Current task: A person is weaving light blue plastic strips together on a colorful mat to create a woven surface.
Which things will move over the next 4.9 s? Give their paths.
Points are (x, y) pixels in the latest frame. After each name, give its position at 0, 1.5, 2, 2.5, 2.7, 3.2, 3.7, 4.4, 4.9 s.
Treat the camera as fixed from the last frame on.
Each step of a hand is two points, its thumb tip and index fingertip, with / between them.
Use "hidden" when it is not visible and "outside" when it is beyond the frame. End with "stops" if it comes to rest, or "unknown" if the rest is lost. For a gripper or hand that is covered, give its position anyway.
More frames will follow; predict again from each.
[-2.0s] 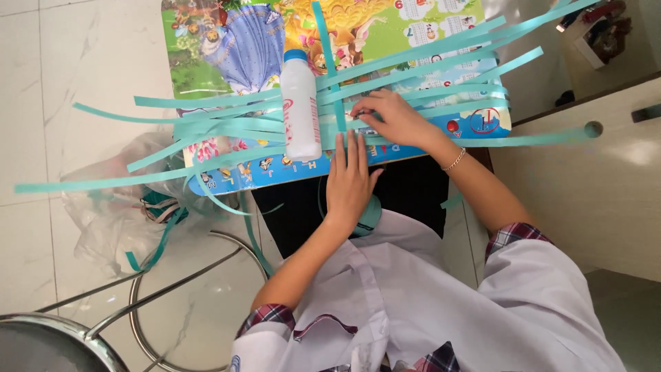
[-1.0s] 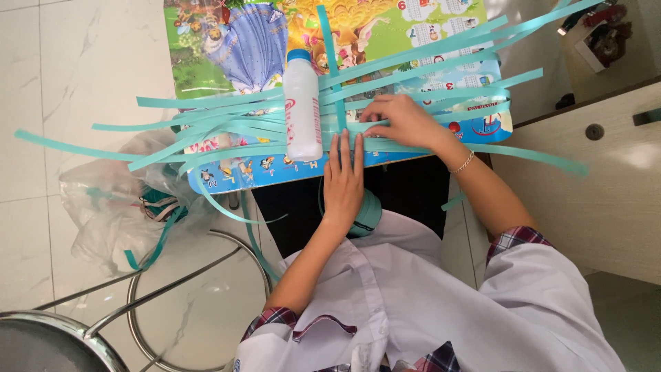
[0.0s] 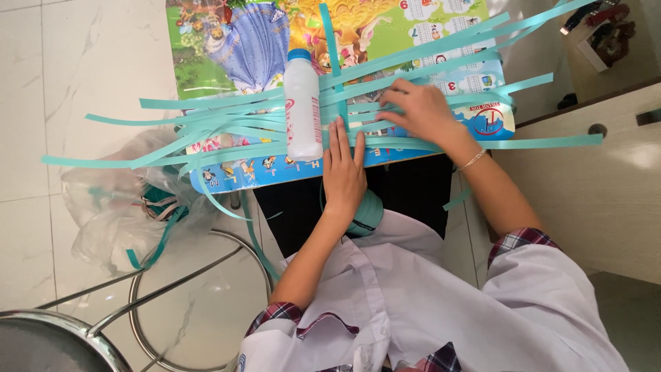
short light blue plastic strip: (337, 74) (337, 72) (337, 70) (340, 71) (338, 68) (338, 73) (333, 66) (330, 54) (333, 57)
left hand: (354, 161)/(359, 131) (354, 158)/(356, 130) (351, 161)/(353, 140) (352, 163)/(354, 141) (353, 163)/(355, 139) (354, 163)/(347, 127) stops
right hand: (377, 114)/(383, 107) (351, 123)/(340, 122) (348, 128)/(342, 123) (352, 112)/(347, 111) (354, 112)/(352, 111) (353, 128)/(337, 125) (350, 109)/(336, 117) (352, 114)/(341, 111) (360, 110)/(348, 114)

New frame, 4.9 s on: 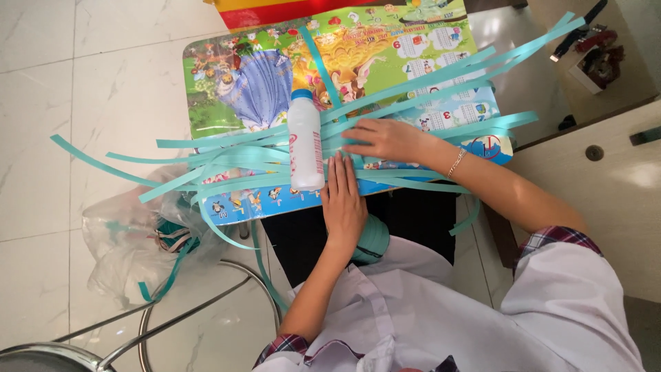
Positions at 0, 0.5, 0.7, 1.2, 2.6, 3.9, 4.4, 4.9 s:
short light blue plastic strip: (334, 95) (341, 91) (341, 93) (342, 95) (344, 79) stops
right hand: (360, 143)/(348, 147) (343, 127)/(352, 134) (342, 127)/(355, 133) (347, 134)/(361, 137) (356, 133)/(353, 134) outside outside outside

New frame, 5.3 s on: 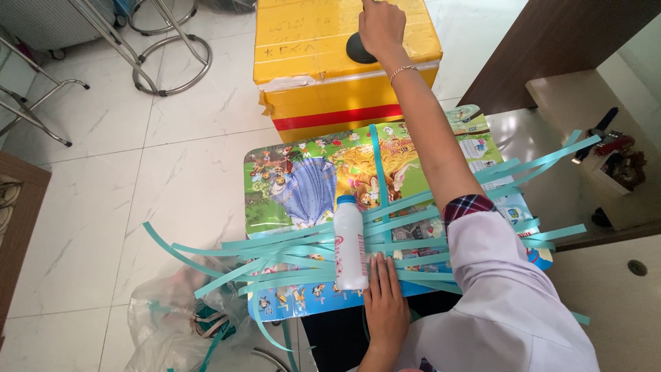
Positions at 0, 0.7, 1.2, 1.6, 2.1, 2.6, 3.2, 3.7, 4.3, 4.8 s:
long light blue plastic strip: (373, 247) (373, 247) (373, 247) (373, 247) (373, 247) (390, 259) (387, 257) (382, 249) stops
left hand: (396, 290)/(390, 259) (394, 290)/(388, 258) (390, 269)/(389, 241) (404, 273)/(401, 246) (406, 293)/(404, 267) (408, 306)/(405, 277) (421, 306)/(410, 267) (422, 281)/(409, 261) (414, 280)/(406, 261) (414, 280)/(407, 253)
right hand: (367, 10)/(364, 6) (361, 33)/(346, 2) (393, 167)/(382, 165) (410, 230)/(399, 229) (450, 268)/(438, 257) (432, 268)/(424, 256) (426, 268)/(422, 260) (422, 275)/(425, 252) (420, 278)/(423, 248) (432, 280)/(427, 252)

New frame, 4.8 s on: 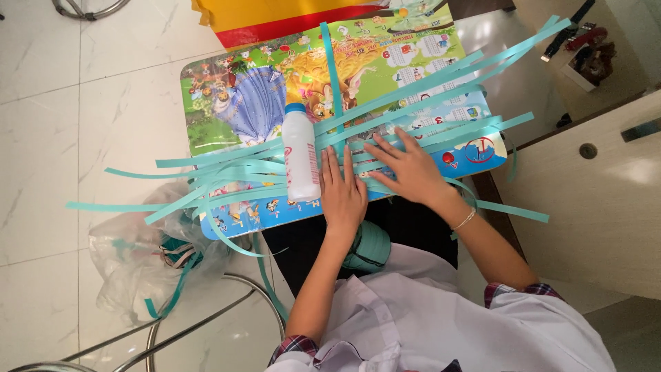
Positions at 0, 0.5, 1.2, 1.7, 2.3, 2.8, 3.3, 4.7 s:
left hand: (354, 177)/(346, 149) (357, 178)/(349, 146) (356, 178)/(345, 147) (355, 179)/(343, 148) (355, 178)/(343, 147) (355, 176)/(343, 147) (355, 177)/(343, 146) (366, 196)/(345, 173)
right hand: (371, 174)/(366, 147) (388, 176)/(376, 151) (387, 155)/(386, 140) (418, 160)/(423, 144) (424, 156)/(436, 126) (435, 142)/(426, 136) (467, 122)/(453, 122) (409, 152)/(403, 152)

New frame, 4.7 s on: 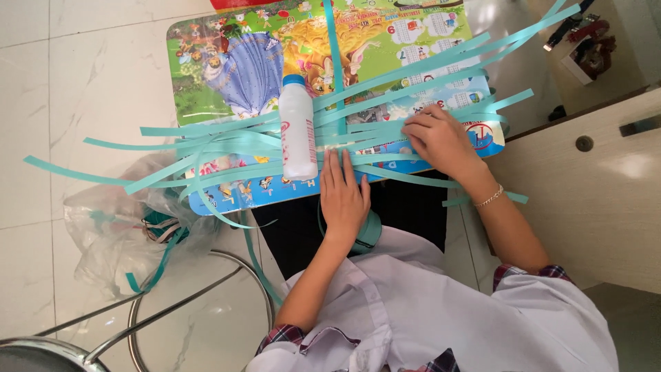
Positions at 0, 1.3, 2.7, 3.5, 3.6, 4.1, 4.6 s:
right hand: (410, 133)/(404, 132) (369, 133)/(341, 135) (361, 138)/(345, 140) (361, 137)/(350, 136) (361, 137)/(347, 134) (362, 136)/(342, 130) (353, 137)/(339, 126)

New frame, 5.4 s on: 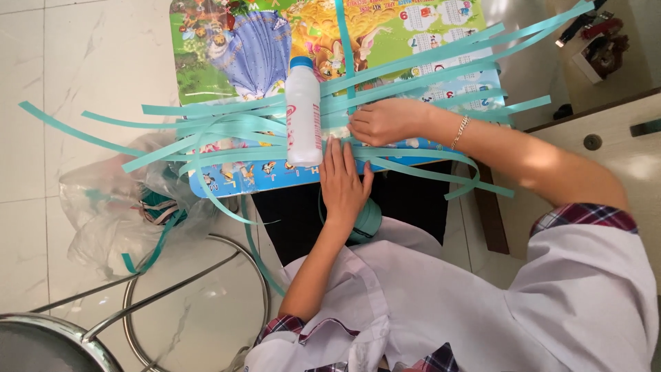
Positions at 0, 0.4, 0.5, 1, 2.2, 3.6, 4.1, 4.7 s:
left hand: (367, 162)/(347, 143) (367, 163)/(350, 144) (367, 163)/(350, 144) (368, 162)/(350, 142) (367, 156)/(354, 130) (364, 150)/(350, 125) stops
right hand: (361, 133)/(354, 130) (357, 133)/(351, 127) (356, 130)/(353, 124) (357, 144)/(361, 134) (386, 133)/(374, 133) (358, 131)/(363, 112) (370, 133)/(365, 115) (371, 132)/(365, 113)

